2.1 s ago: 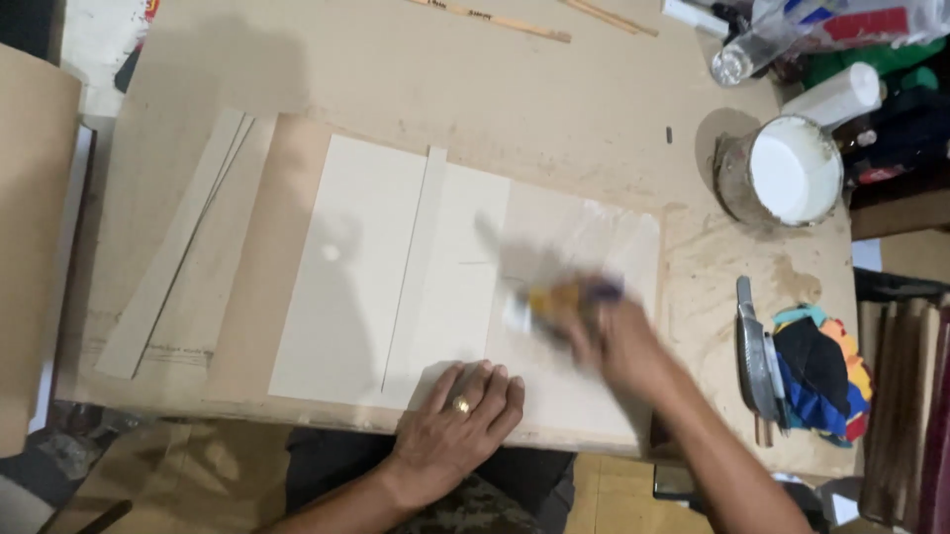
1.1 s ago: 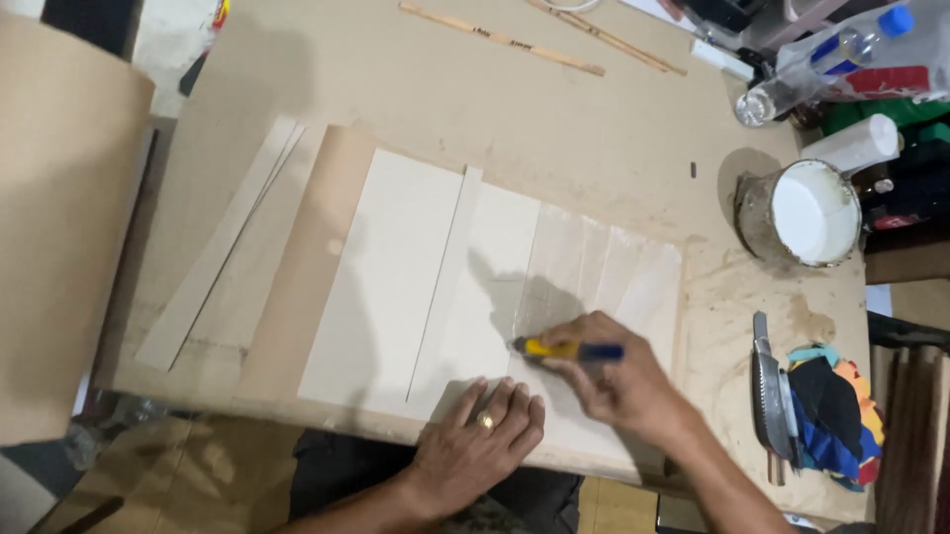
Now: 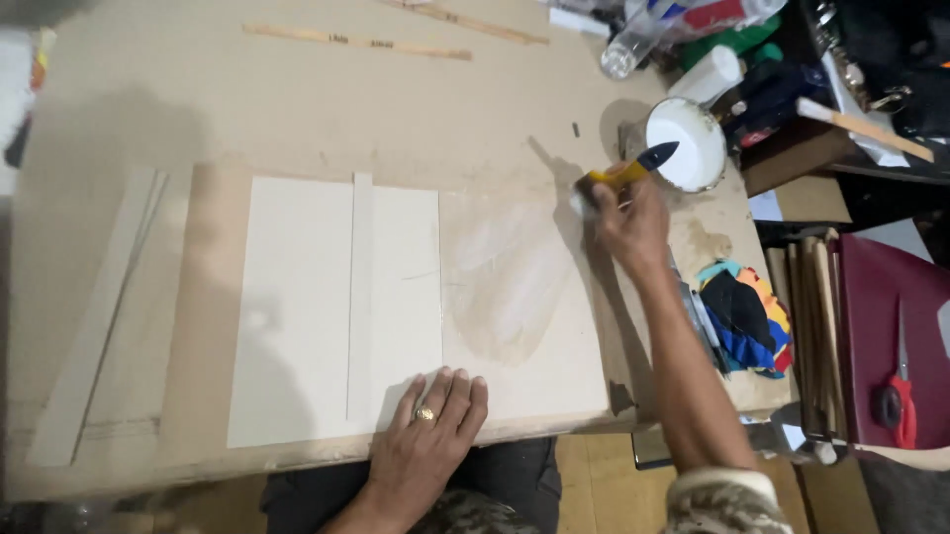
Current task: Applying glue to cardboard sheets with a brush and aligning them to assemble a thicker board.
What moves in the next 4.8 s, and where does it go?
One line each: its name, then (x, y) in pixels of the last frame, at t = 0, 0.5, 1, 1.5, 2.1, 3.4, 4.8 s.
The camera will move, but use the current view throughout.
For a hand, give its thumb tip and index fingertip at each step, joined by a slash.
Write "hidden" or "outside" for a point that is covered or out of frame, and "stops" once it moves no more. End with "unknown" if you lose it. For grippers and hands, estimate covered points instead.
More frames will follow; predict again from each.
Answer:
yellow and blue glue brush: (623, 174) (482, 203) (501, 348) (554, 333) (519, 285) (505, 358) (524, 278)
left hand: (463, 407)/(478, 384) (462, 403)/(476, 382) (430, 309)/(451, 276) (404, 254)/(445, 257) (425, 250)/(450, 256) (372, 435)/(322, 339) (437, 289)/(453, 287)
right hand: (600, 186)/(612, 173) (479, 216)/(468, 203) (482, 357)/(474, 339) (552, 363)/(542, 323) (511, 302)/(506, 283) (491, 358)/(489, 349) (520, 298)/(518, 283)

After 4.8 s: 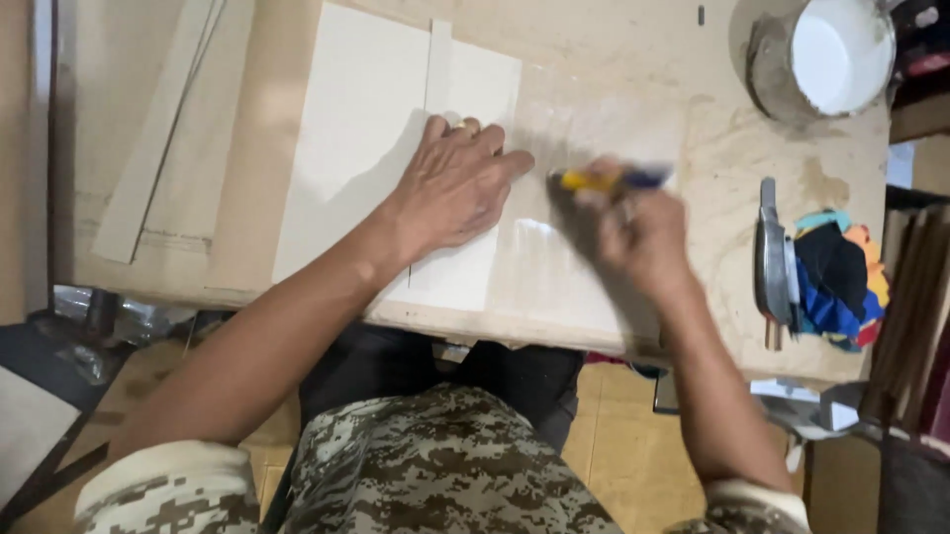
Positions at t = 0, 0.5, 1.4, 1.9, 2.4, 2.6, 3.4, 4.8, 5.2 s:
yellow and blue glue brush: (601, 179) outside (935, 61) (626, 301) (568, 339) (624, 304) (695, 83) (718, 116) (703, 280)
left hand: (501, 174)/(518, 177) (523, 230)/(520, 165) (512, 244)/(527, 168) (509, 244)/(530, 166) (509, 242)/(537, 162) (509, 241)/(536, 164) (517, 257)/(535, 161) (518, 261)/(539, 165) (520, 268)/(534, 165)
right hand: (590, 202)/(593, 184) (935, 80)/(932, 85) (902, 61)/(921, 74) (620, 306)/(612, 287) (633, 208)/(641, 203) (653, 205)/(655, 199) (680, 109)/(690, 90) (675, 137)/(694, 114) (677, 268)/(678, 250)

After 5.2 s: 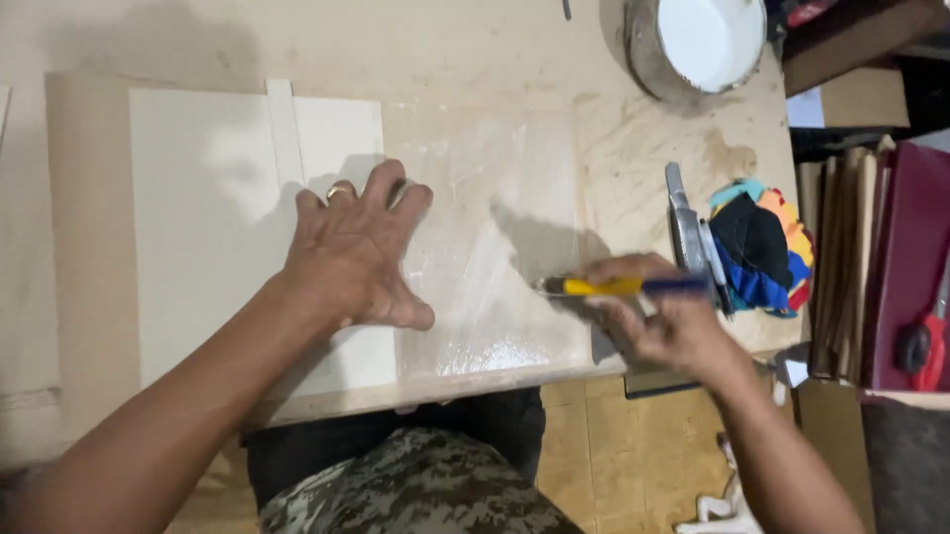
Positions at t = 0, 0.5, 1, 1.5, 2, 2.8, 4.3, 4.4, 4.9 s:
yellow and blue glue brush: (616, 286) (637, 388) (562, 53) (445, 74) outside (790, 5) (247, 387) (229, 238) (555, 128)
narrow cardboard strip: (289, 175) (289, 175) (289, 175) (289, 175) (289, 175) (278, 250) (229, 307) (230, 311) outside
left hand: (422, 321)/(417, 202) (418, 323)/(410, 208) (415, 322)/(417, 196) (404, 317)/(407, 210) (422, 312)/(408, 213) (295, 364)/(258, 305) (253, 425)/(273, 430) (250, 428)/(271, 428) outside
right hand: (587, 279)/(585, 259) (612, 383)/(599, 364) (542, 93)/(547, 72) (427, 94)/(430, 61) outside (752, 27)/(773, 21) (236, 394)/(246, 385) (238, 252)/(284, 265) (501, 150)/(525, 112)

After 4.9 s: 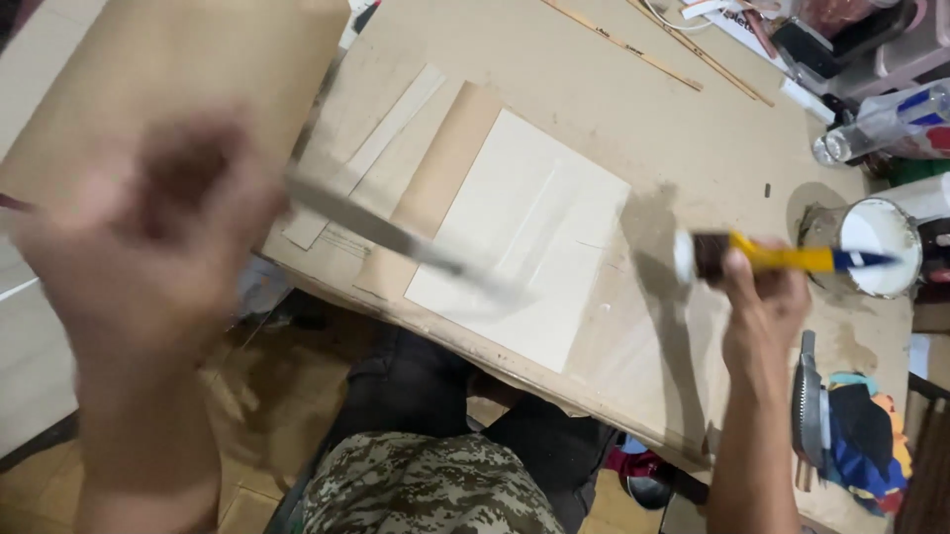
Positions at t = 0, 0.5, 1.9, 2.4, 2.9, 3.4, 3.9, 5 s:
yellow and blue glue brush: (779, 258) (662, 306) (874, 257) (890, 255) (905, 253) (919, 251) outside (520, 243)
narrow cardboard strip: (378, 230) (442, 259) (472, 224) (416, 204) (387, 187) stops
left hand: (284, 169)/(265, 140) (497, 154)/(505, 138) (437, 284)/(440, 258) (418, 225)/(408, 180) (368, 196)/(373, 146) (351, 186)/(349, 150) (484, 378)/(497, 329) (471, 382)/(482, 340)
right hand: (734, 254)/(753, 240) (622, 316)/(641, 295) (870, 252)/(892, 246) unknown

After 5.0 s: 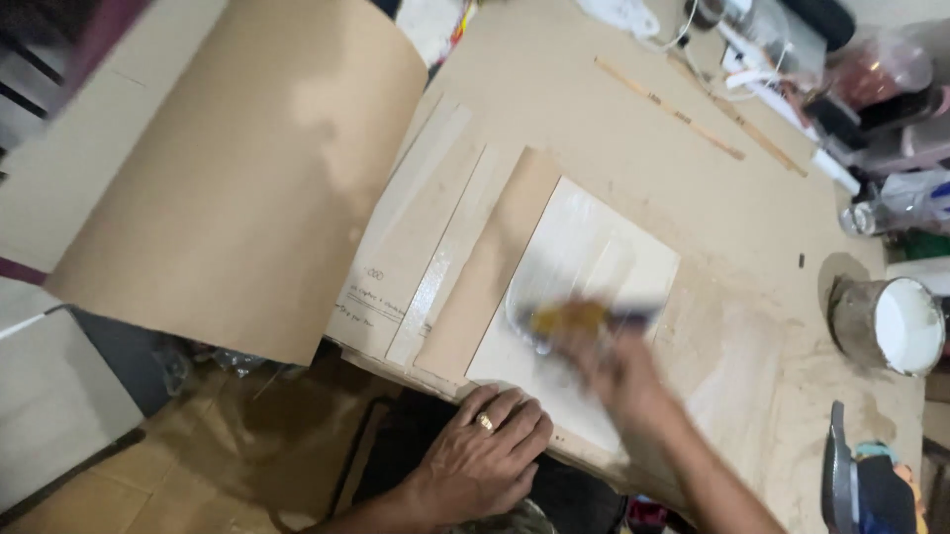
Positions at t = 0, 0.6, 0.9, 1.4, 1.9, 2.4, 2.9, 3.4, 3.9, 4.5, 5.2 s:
yellow and blue glue brush: (579, 317) (574, 392) (666, 196) (670, 235) (701, 232) (712, 279) (687, 247) (684, 241) (696, 272) (626, 500) (629, 446)
left hand: (533, 467)/(546, 424) (535, 458)/(546, 423) (537, 460)/(545, 426) (546, 466)/(556, 416) (558, 469)/(556, 413) (552, 464)/(557, 411) (554, 469)/(559, 412) (556, 471)/(559, 415) (554, 465)/(564, 405) (586, 272)/(609, 271) (577, 254)/(589, 262)
right hand: (609, 303)/(577, 293) (577, 386)/(553, 367) (645, 221)/(649, 204) (655, 259)/(661, 258) (686, 251)/(697, 230) (693, 296)/(701, 296) (675, 261)/(659, 248) (658, 258)/(648, 245) (698, 281)/(684, 270) (605, 477)/(603, 466) (634, 440)/(614, 453)

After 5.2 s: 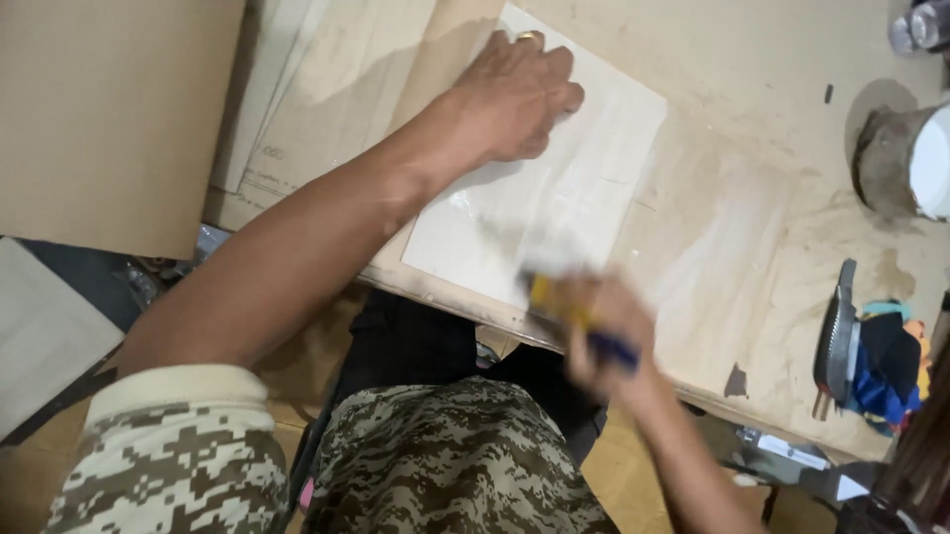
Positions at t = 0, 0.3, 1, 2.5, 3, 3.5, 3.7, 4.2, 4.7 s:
yellow and blue glue brush: (576, 317) (635, 147) (499, 259) (572, 192) (585, 317) (621, 361) (694, 318) (666, 125) outside
left hand: (534, 106)/(553, 117) (554, 102)/(559, 113) (548, 88)/(548, 99) (558, 91)/(561, 92) (536, 94)/(548, 103) (539, 111)/(546, 110) (529, 149)/(539, 126) (518, 184)/(561, 112) (523, 189)/(559, 110)
right hand: (578, 310)/(562, 326) (609, 178)/(608, 171) (484, 274)/(471, 262) (548, 221)/(547, 210) (576, 318)/(568, 301) (600, 353)/(592, 336) (641, 328)/(642, 301) (653, 141)/(655, 120) (926, 269)/(936, 265)

